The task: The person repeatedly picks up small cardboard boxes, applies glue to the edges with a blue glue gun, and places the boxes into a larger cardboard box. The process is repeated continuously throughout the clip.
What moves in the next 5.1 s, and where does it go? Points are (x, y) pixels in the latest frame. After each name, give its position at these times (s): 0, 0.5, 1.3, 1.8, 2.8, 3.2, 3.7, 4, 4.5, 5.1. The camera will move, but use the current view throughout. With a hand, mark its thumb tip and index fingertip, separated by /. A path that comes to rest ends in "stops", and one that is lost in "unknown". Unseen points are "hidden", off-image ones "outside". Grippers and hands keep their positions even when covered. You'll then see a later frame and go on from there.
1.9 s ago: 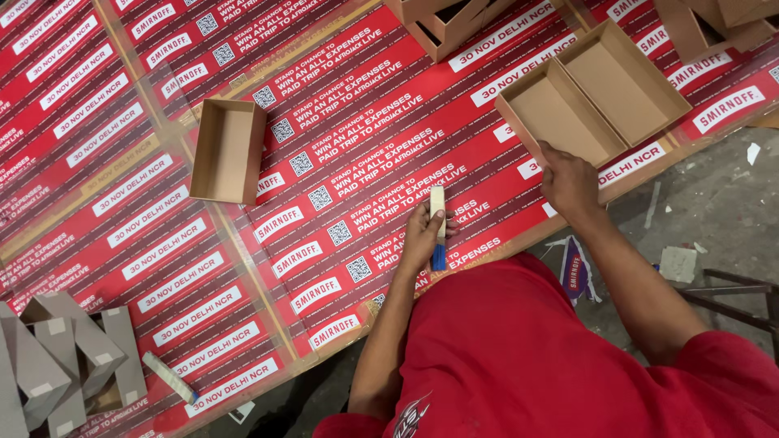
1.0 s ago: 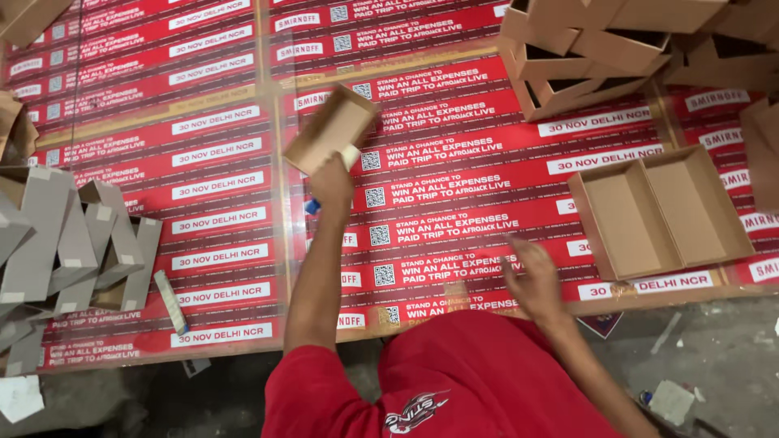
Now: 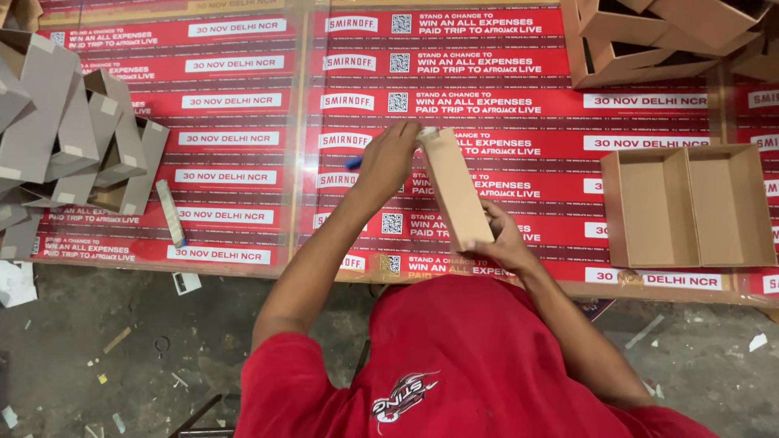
blue hand tool with white wrapped tip: (389, 148) (422, 231) (444, 188) (417, 171) (436, 218) (409, 115) (435, 244) (404, 203) (447, 243) (422, 137)
small brown cardboard box: (456, 189) (462, 191) (458, 192) (455, 193) (472, 180) (470, 166) (467, 175) (465, 208) (445, 187) (471, 178)
left hand: (414, 141)/(419, 129) (442, 235)/(456, 216) (471, 190)/(483, 184) (449, 153)/(436, 154) (461, 222)/(480, 198) (454, 103)/(449, 100) (471, 242)/(479, 239) (415, 197)/(420, 174) (472, 243)/(483, 219) (452, 112)/(447, 106)
right hand: (465, 245)/(465, 206) (462, 254)/(464, 214) (458, 254)/(456, 220) (456, 258)/(453, 214) (462, 228)/(464, 197) (462, 210)/(468, 177) (462, 206)/(465, 179) (489, 221)/(477, 193) (469, 259)/(468, 247) (483, 240)/(481, 213)

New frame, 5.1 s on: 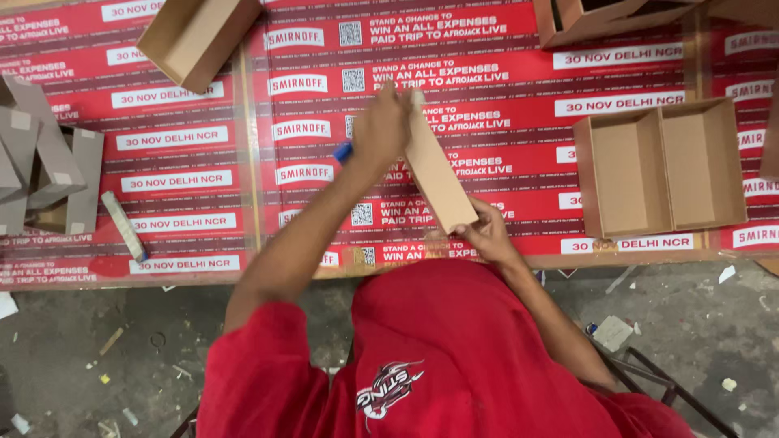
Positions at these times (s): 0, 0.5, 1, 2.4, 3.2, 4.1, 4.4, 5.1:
blue hand tool with white wrapped tip: (379, 127) (390, 134) (415, 263) (388, 255) (400, 221) (423, 218) (383, 189) (411, 150)
small brown cardboard box: (436, 164) (437, 178) (430, 167) (431, 170) (449, 176) (451, 166) (457, 164) (445, 161)
left hand: (406, 97)/(400, 89) (422, 131)/(426, 122) (445, 261)/(457, 245) (407, 251)/(420, 243) (431, 230)/(452, 205) (461, 242)/(480, 238) (397, 193)/(404, 163) (449, 143)/(455, 128)
right hand: (455, 227)/(451, 198) (444, 239)/(443, 217) (443, 232)/(442, 216) (451, 238)/(436, 189) (438, 223)/(441, 192) (458, 225)/(454, 171) (462, 200)/(456, 180) (455, 222)/(445, 204)

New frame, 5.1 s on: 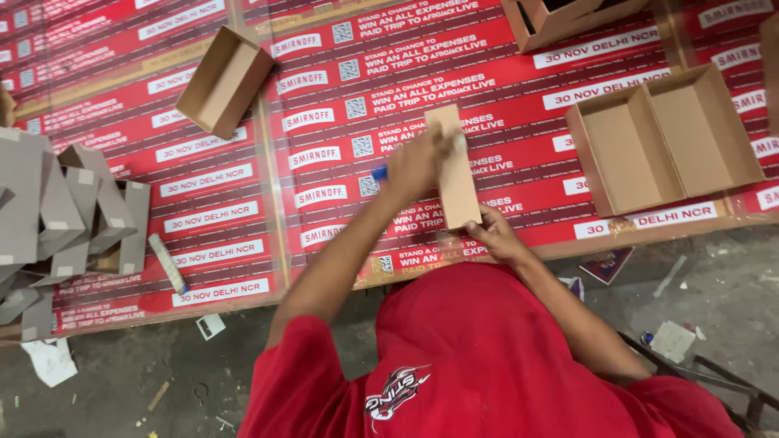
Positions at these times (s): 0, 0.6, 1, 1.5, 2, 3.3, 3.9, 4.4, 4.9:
blue hand tool with white wrapped tip: (417, 158) (433, 168) (402, 221) (412, 205) (399, 149) (414, 172) (407, 113) (443, 262) (402, 208)
small brown cardboard box: (452, 168) (454, 168) (448, 170) (466, 178) (463, 182) (452, 168) (462, 167) stops
left hand: (452, 147)/(455, 134) (463, 172)/(472, 168) (412, 216)/(416, 200) (436, 203)/(447, 178) (432, 130)/(426, 117) (425, 175)/(438, 162) (438, 98)/(434, 94) (464, 275)/(477, 266) (423, 203)/(424, 179)
right hand: (468, 224)/(457, 210) (464, 230)/(462, 216) (456, 209)/(454, 189) (456, 220)/(460, 189) (454, 225)/(459, 205) (455, 233)/(450, 221) (457, 231)/(462, 201) (463, 234)/(462, 194) (459, 223)/(458, 199)

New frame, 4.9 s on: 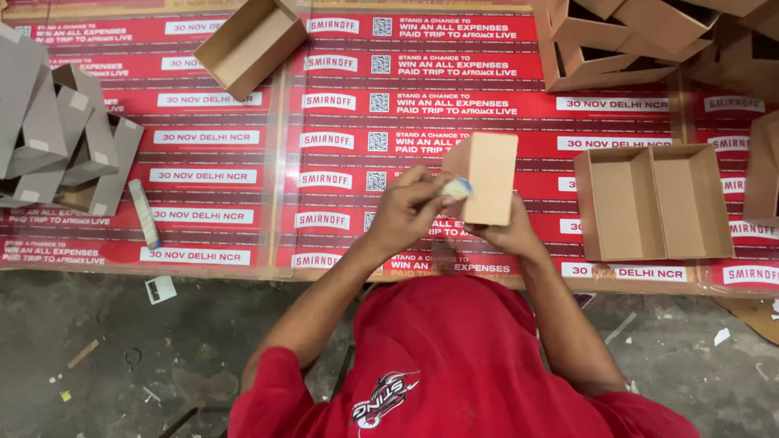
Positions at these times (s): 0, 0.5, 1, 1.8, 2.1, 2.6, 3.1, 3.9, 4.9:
blue hand tool with white wrapped tip: (426, 201) (423, 154) (446, 214) (440, 210) (399, 96) (393, 180) (395, 179) (390, 180) (307, 176)
small brown cardboard box: (484, 180) (476, 188) (477, 187) (462, 182) (475, 182) (696, 181) (713, 195) (714, 204) (696, 197)
small brown cardboard box: (251, 45) (251, 45) (251, 45) (251, 45) (251, 45) (251, 45) (251, 45) (251, 45) (363, 151)
left hand: (448, 200)/(455, 177) (461, 130)/(450, 122) (489, 217)/(486, 211) (470, 209)/(475, 196) (434, 80)/(431, 74) (414, 168)/(414, 155) (417, 168)/(415, 153) (416, 167)/(413, 153) (335, 168)/(332, 147)
right hand: (465, 230)/(470, 206) (462, 227)/(467, 207) (463, 233)/(463, 210) (467, 245)/(465, 235) (482, 241)/(482, 226) (651, 260)/(641, 247) (665, 253)/(662, 251) (677, 270)/(676, 254) (482, 245)/(496, 209)

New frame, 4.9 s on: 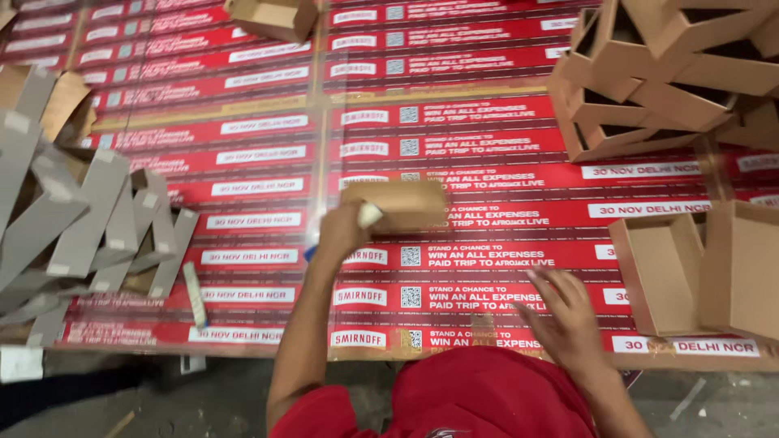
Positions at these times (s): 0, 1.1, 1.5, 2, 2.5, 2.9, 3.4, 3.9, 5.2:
blue hand tool with white wrapped tip: (343, 234) (404, 208) (456, 327) (388, 210) (446, 243) (452, 276) (389, 207) (439, 325) (379, 194)
small brown cardboard box: (396, 207) (451, 261) (443, 252) (456, 257) (491, 233) (475, 246) (447, 257) (448, 250) (446, 227)
left hand: (369, 225)/(367, 205) (425, 219)/(437, 208) (476, 324)/(485, 311) (409, 194)/(401, 197) (461, 251)/(473, 237) (467, 292)/(498, 273) (412, 191)/(422, 173) (446, 341)/(480, 338) (397, 180)/(403, 163)
right hand: (520, 306)/(532, 271) (474, 314)/(464, 295) (473, 309)/(467, 284) (471, 306)/(463, 290) (483, 277)/(484, 250) (470, 292)/(469, 267) (448, 298)/(444, 267) (456, 299)/(449, 259) (469, 279)/(463, 263)

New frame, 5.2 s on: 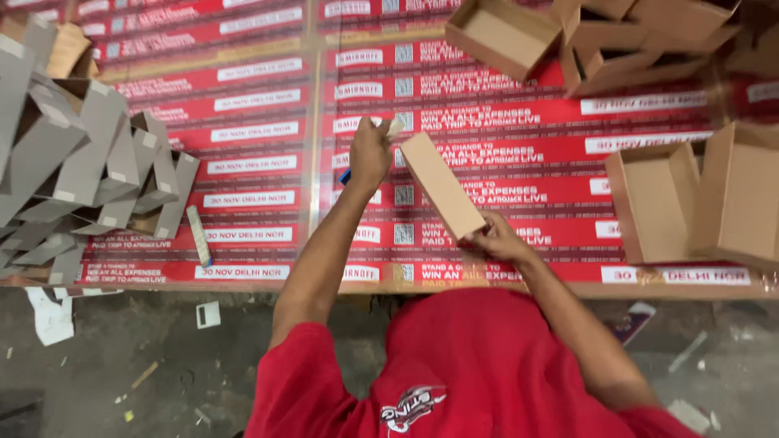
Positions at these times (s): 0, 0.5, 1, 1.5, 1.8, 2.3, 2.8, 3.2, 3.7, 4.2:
blue hand tool with white wrapped tip: (371, 152) (434, 209) (395, 203) (422, 217) (381, 155) (427, 220) (414, 178) (416, 199) (413, 168) (363, 172)
small brown cardboard box: (442, 186) (443, 184) (436, 178) (453, 189) (450, 187) (453, 186) (449, 181) (440, 188) (446, 196) (636, 167)
left hand: (389, 137)/(394, 120) (461, 202)/(455, 194) (396, 208)/(392, 191) (441, 214)/(455, 194) (403, 140)/(413, 124) (460, 223)/(467, 206) (451, 179)/(455, 166) (423, 212)/(440, 188) (429, 158)/(427, 142) (378, 157)/(374, 147)
right hand: (464, 235)/(460, 221) (465, 235)/(459, 226) (461, 223)/(452, 206) (456, 227)/(452, 206) (447, 227)/(448, 211) (454, 222)/(454, 202) (439, 225)/(438, 204) (450, 234)/(443, 222) (456, 243)/(454, 236) (602, 228)/(595, 222)

